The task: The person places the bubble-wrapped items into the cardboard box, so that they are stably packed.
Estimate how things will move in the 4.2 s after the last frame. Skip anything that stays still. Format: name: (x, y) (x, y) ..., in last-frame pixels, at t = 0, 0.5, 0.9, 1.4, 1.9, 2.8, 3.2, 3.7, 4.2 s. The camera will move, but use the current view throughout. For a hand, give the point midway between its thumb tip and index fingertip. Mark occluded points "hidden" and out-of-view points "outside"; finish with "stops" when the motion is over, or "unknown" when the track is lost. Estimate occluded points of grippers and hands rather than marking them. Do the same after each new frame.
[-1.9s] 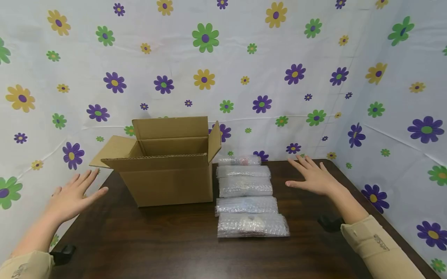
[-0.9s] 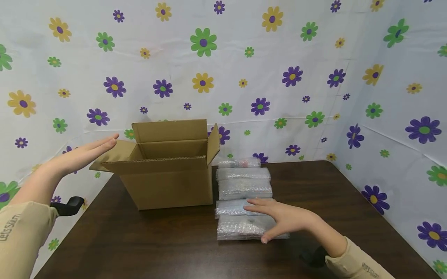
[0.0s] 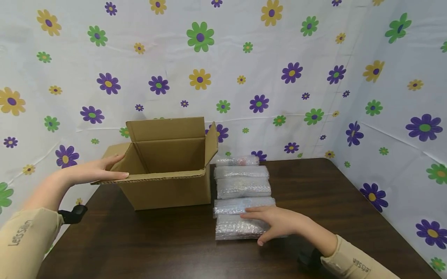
bubble-wrapped item with dark reddish contents: (250, 227) (250, 227) (251, 227) (251, 228) (253, 222) (257, 190) (251, 173) (234, 157) (219, 146)
right hand: (248, 232) (247, 231) (245, 232) (245, 231) (248, 225) (252, 194) (245, 174) (229, 155) (214, 145)

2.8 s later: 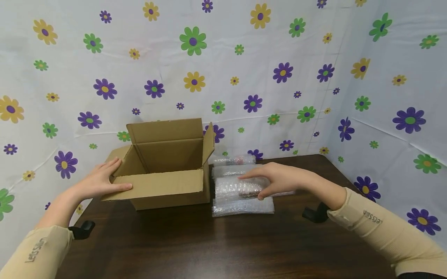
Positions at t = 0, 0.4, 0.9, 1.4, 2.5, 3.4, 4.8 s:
bubble-wrapped item with dark reddish contents: (253, 186) (246, 169) (229, 154) (215, 144) (172, 141) (161, 151) (166, 166)
right hand: (248, 190) (240, 171) (224, 153) (210, 144) (165, 141) (153, 149) (155, 160)

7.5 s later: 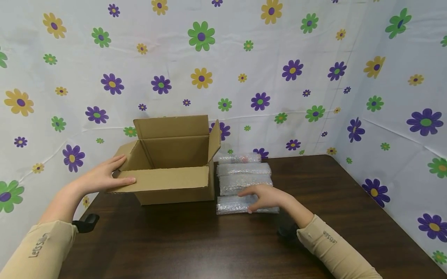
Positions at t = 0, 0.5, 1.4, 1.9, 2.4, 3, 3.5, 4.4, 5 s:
bubble-wrapped item with pale blue contents: (247, 205) (248, 205) (247, 207) (248, 207) (252, 202) (255, 193) (260, 177) (220, 134) (186, 133)
right hand: (243, 205) (244, 209) (243, 211) (243, 211) (247, 206) (250, 196) (253, 180) (214, 133) (178, 135)

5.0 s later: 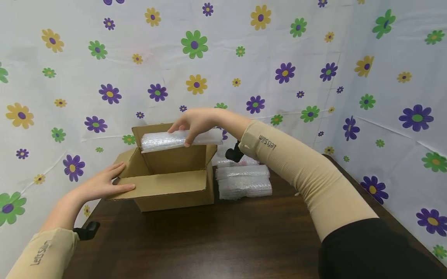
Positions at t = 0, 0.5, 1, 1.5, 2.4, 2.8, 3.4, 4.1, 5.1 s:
bubble-wrapped item with pale blue contents: (182, 139) (169, 141) (173, 144) (173, 147) (174, 160) (176, 168) stops
right hand: (175, 141) (161, 141) (165, 144) (166, 148) (165, 153) (165, 151) (179, 136) (239, 160) (242, 184)

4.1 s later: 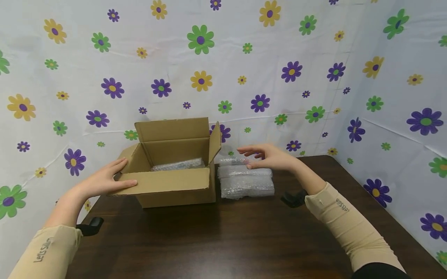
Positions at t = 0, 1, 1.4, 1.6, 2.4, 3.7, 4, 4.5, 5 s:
bubble-wrapped item with pale yellowish contents: (247, 186) (247, 186) (247, 186) (247, 188) (246, 188) (255, 171) (256, 164) (259, 155) (261, 136)
right hand: (242, 159) (244, 184) (243, 185) (241, 186) (240, 188) (247, 167) (248, 161) (250, 152) (252, 133)

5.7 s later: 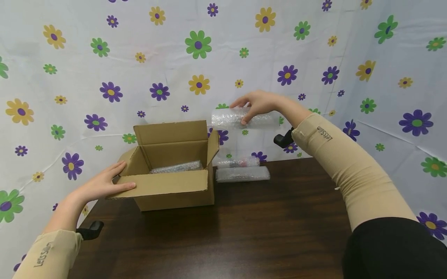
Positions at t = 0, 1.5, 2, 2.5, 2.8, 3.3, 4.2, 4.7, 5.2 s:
bubble-wrapped item with pale yellowish contents: (245, 119) (175, 139) (172, 153) (173, 160) (172, 164) hidden hidden hidden hidden
right hand: (235, 116) (164, 136) (162, 150) (163, 156) (164, 159) (166, 156) (215, 128) (234, 148) (238, 165)

